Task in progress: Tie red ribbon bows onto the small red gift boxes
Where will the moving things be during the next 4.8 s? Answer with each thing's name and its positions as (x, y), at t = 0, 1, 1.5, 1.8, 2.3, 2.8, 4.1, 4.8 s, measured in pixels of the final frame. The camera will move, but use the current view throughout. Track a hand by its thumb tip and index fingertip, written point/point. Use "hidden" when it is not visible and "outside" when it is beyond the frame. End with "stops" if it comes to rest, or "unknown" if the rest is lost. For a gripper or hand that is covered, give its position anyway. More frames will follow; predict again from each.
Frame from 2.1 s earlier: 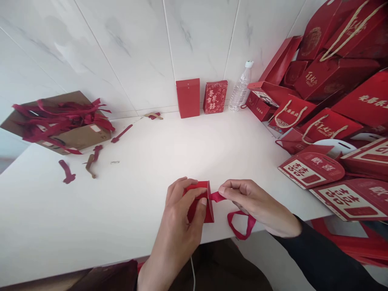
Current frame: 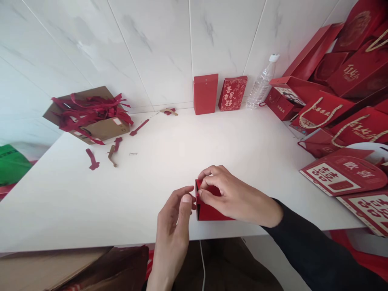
small square red gift box: (212, 202) (213, 202) (218, 205) (220, 204) (220, 204) (220, 197) (223, 204) (224, 206)
red satin ribbon: (198, 195) (198, 194) (182, 204) (207, 206) (214, 201) (219, 192) (216, 183) (212, 195)
left hand: (190, 193)/(193, 189) (194, 192)/(196, 198) (136, 194)/(137, 197) (165, 222)/(157, 220) (195, 204)/(196, 190) (205, 196)/(211, 192) (217, 183)/(224, 194) (215, 192)/(220, 189)
right hand: (201, 193)/(206, 202) (200, 187)/(202, 195) (225, 205)/(222, 180) (246, 215)/(255, 236) (246, 190)/(237, 192) (240, 186)/(237, 197) (233, 185)/(223, 189) (225, 190)/(221, 197)

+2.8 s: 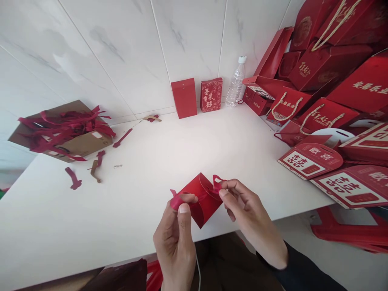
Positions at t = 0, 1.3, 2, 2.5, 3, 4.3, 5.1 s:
small square red gift box: (202, 200) (206, 206) (208, 207) (208, 207) (207, 207) (212, 204) (212, 204)
red satin ribbon: (200, 195) (197, 187) (195, 199) (195, 198) (205, 203) (195, 208) (209, 191)
left hand: (186, 202)/(193, 196) (198, 186)/(206, 196) (199, 195)/(202, 192) (199, 198)/(202, 196) (184, 208)/(187, 206) (165, 202)/(174, 204) (202, 203)/(200, 209)
right hand: (219, 186)/(219, 197) (211, 186)/(203, 191) (207, 191)/(204, 199) (215, 195)/(215, 203) (233, 191)/(247, 204) (225, 185)/(225, 188) (220, 183)/(213, 177)

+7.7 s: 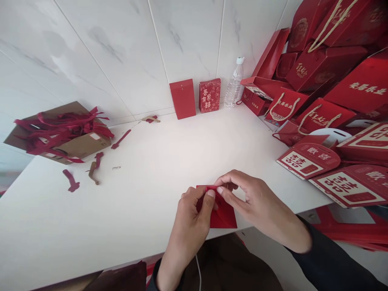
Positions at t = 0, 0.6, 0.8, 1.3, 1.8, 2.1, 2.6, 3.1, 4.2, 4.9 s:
red satin ribbon: (213, 192) (215, 199) (215, 191) (215, 197) (214, 196) (212, 196) (213, 198) (210, 191) (212, 195) (213, 202)
left hand: (215, 191)/(220, 201) (214, 187)/(222, 190) (211, 186)/(219, 186) (217, 195)/(220, 195) (216, 199)/(218, 191) (209, 197)/(216, 188) (208, 198)/(213, 189) (205, 197)/(205, 192) (208, 203)/(210, 201) (201, 208)/(199, 214)
right hand: (220, 187)/(216, 190) (221, 189)/(219, 191) (221, 199)/(216, 200) (226, 204)/(222, 207) (225, 197)/(215, 193) (224, 199)/(220, 200) (222, 192)/(213, 199) (221, 194)/(217, 201) (227, 189)/(226, 191) (228, 187)/(231, 191)

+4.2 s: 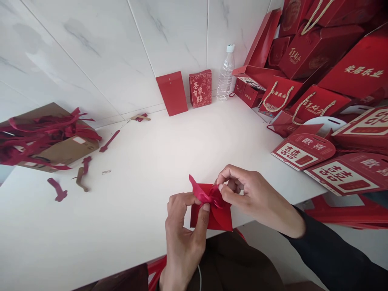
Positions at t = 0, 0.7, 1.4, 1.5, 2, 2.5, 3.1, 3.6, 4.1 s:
small square red gift box: (212, 208) (212, 207) (211, 208) (211, 208) (210, 210) (210, 211) (208, 218) stops
red satin ribbon: (206, 196) (207, 203) (207, 201) (206, 205) (206, 206) (205, 209) (203, 213) stops
left hand: (202, 204)/(204, 203) (195, 211)/(194, 217) (194, 210)/(194, 212) (194, 211)/(194, 212) (191, 211)/(192, 214) (197, 213)/(195, 213) (192, 212)/(195, 216) (183, 217)/(187, 223) (192, 216)/(190, 211)
right hand: (221, 188)/(220, 191) (222, 186)/(225, 190) (219, 214)/(209, 208) (216, 219)/(210, 222) (219, 225)/(214, 229) (217, 203)/(208, 191) (218, 198)/(208, 193) (224, 193)/(224, 198) (221, 202)/(213, 192)

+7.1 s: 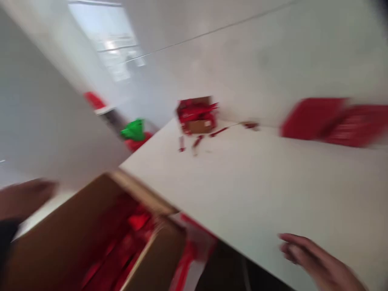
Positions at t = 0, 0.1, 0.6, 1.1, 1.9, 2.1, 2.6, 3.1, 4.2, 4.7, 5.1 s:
red gift box with cartoon couple: hidden hidden hidden hidden outside (356, 146) (302, 151) (290, 153) (293, 158) stops
gold ribbon strip: (195, 150) (195, 150) (195, 150) (195, 150) (195, 150) (195, 150) (195, 150) (195, 150) (196, 141) (254, 162) (318, 196)

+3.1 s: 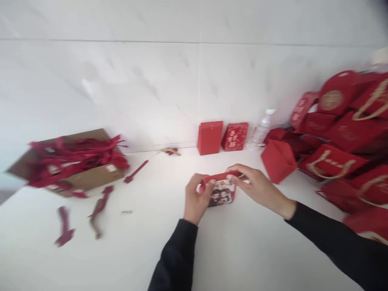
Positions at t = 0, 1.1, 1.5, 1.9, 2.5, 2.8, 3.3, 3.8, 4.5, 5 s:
red gift box with cartoon couple: (219, 190) (223, 195) (223, 195) (223, 195) (235, 209) (240, 219) (243, 221) (244, 224) stops
gold ribbon strip: (95, 218) (100, 214) (190, 230) (267, 253) (258, 211) (247, 212) (252, 214) (249, 217) (249, 218) (243, 218)
left hand: (216, 179)/(215, 181) (97, 234)/(97, 235) (206, 251)/(209, 259) (235, 237)/(237, 248) (226, 209)/(228, 195) (234, 223)/(238, 206) (236, 218)/(240, 215) (238, 219)/(242, 216) (240, 220)/(245, 218) (241, 221)/(248, 219)

